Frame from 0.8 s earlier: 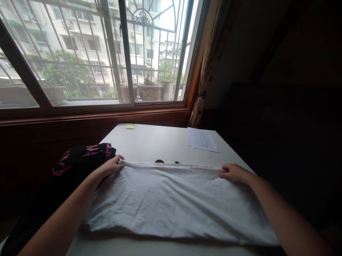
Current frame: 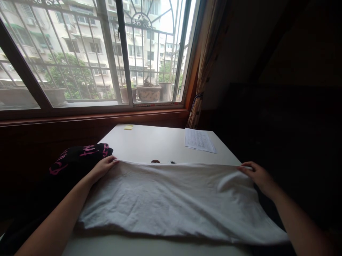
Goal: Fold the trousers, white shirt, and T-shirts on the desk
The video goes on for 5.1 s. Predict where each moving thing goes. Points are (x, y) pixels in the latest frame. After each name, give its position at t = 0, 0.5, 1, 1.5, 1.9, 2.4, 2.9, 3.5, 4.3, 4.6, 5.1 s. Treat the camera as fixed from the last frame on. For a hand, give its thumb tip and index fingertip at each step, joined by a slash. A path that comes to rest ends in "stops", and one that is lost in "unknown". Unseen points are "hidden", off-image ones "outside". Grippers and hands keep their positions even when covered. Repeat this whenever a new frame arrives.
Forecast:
white T-shirt: (175, 198) (175, 196) (176, 192) (173, 194) (171, 195) (169, 208) (169, 223) (174, 225) (171, 223) (170, 224) (167, 226)
left hand: (120, 160)/(118, 163) (123, 161)/(119, 163) (121, 156)/(119, 159) (133, 161)/(134, 159) (132, 166)/(131, 163) (123, 177)/(123, 172) (114, 192)/(118, 181) (130, 188)/(129, 188) (133, 182)/(133, 179) (147, 191)/(152, 182) (155, 200)/(157, 184)
right hand: (239, 168)/(240, 166) (234, 162)/(235, 162) (233, 158)/(234, 158) (227, 168)/(229, 163) (234, 176)/(241, 173) (252, 202)/(255, 209) (271, 236)/(277, 241) (243, 187)/(242, 188) (245, 186)/(241, 181) (211, 195)/(205, 183) (178, 200)/(178, 183)

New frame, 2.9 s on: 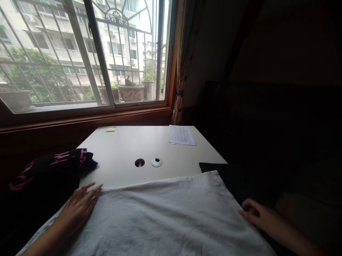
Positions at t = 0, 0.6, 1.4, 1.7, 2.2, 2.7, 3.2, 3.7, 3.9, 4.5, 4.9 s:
white T-shirt: (155, 217) (158, 218) (156, 217) (154, 218) (152, 221) (149, 222) (150, 221) (151, 219) (151, 219) (147, 226) (146, 231)
left hand: (96, 197)/(101, 186) (113, 190)/(113, 191) (117, 184)/(117, 182) (131, 191)/(136, 181) (139, 198)/(142, 182) (98, 212)/(104, 194) (82, 222)/(89, 201) (82, 221)/(88, 201) (81, 222)/(88, 202) outside/(174, 252) outside
right hand: (238, 209)/(243, 212) (216, 172)/(217, 173) (219, 171)/(216, 168) (191, 184)/(186, 174) (161, 194)/(162, 178) (189, 197)/(189, 183) (156, 224)/(159, 200) (167, 241)/(167, 211) (184, 235)/(183, 209) (191, 233)/(190, 208) (193, 231)/(190, 208)

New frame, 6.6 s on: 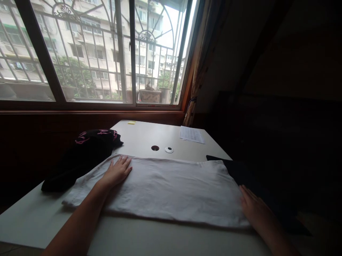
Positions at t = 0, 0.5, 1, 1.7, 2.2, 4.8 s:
left hand: (131, 167)/(131, 159) (136, 169)/(136, 160) (127, 166)/(125, 158) (127, 165)/(124, 158) (127, 166)/(125, 158) (112, 171)/(115, 163)
right hand: (242, 195)/(238, 188) (200, 170)/(200, 163) (217, 170)/(218, 165) (224, 171)/(226, 169) (225, 171)/(226, 169) unknown

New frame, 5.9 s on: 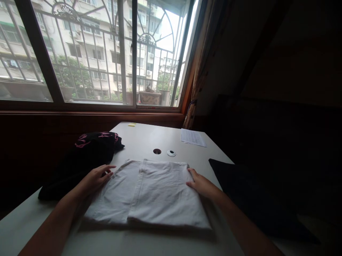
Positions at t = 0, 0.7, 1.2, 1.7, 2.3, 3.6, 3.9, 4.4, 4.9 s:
white T-shirt: (154, 193) (165, 192) (167, 192) (167, 192) (167, 190) (167, 191) (166, 191) (169, 189) (161, 183)
left hand: (114, 173)/(117, 167) (119, 174)/(123, 173) (142, 165)/(142, 166) (158, 161)/(156, 161) (157, 156)/(155, 157) (157, 160)/(154, 160) (158, 160)/(155, 161) (162, 147)/(158, 147) (145, 139)/(142, 139)
right hand: (189, 182)/(188, 167) (166, 219)/(165, 208) (160, 222)/(163, 220) (160, 225)/(163, 222) (164, 216)/(167, 219) (168, 215)/(167, 216) (165, 215)/(166, 218) (176, 203)/(171, 203) (147, 205)/(143, 206)

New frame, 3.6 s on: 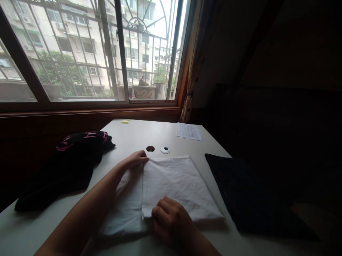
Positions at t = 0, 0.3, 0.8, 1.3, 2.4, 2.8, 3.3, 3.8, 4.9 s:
white T-shirt: (158, 191) (157, 192) (157, 191) (147, 187) (152, 195) (151, 195) (151, 195) (150, 190) (158, 184)
left hand: (149, 159)/(146, 159) (149, 158)/(147, 159) (152, 145)/(149, 145) (131, 138)/(130, 138) (149, 177)/(151, 164) (136, 172)/(137, 161) (131, 172)/(134, 162) (160, 234)/(175, 220) (119, 162)/(121, 154)
right hand: (157, 219)/(155, 221) (154, 219)/(154, 223) (162, 210)/(155, 211) (125, 217)/(119, 220) (166, 167)/(168, 158) (173, 166)/(175, 158) (179, 179)/(180, 168) (185, 177)/(185, 167) (191, 175)/(190, 176)

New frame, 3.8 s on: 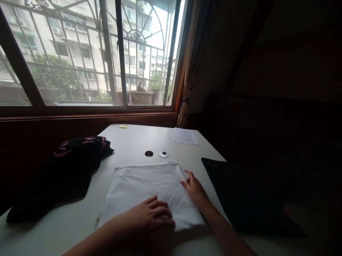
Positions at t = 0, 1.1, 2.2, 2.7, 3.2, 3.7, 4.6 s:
white T-shirt: (150, 196) (157, 189) (153, 194) (158, 202) (160, 202) (166, 202) (246, 171)
left hand: (162, 239)/(176, 224) (118, 167)/(120, 159) (129, 171)/(126, 160) (139, 179)/(134, 163) (142, 182)/(138, 166) (146, 188)/(144, 167) (210, 154)/(192, 143)
right hand: (184, 181)/(184, 171) (189, 179)/(189, 180) (180, 190)/(179, 181) (183, 191)/(184, 176) (182, 192)/(182, 176) (184, 188)/(182, 170) unknown

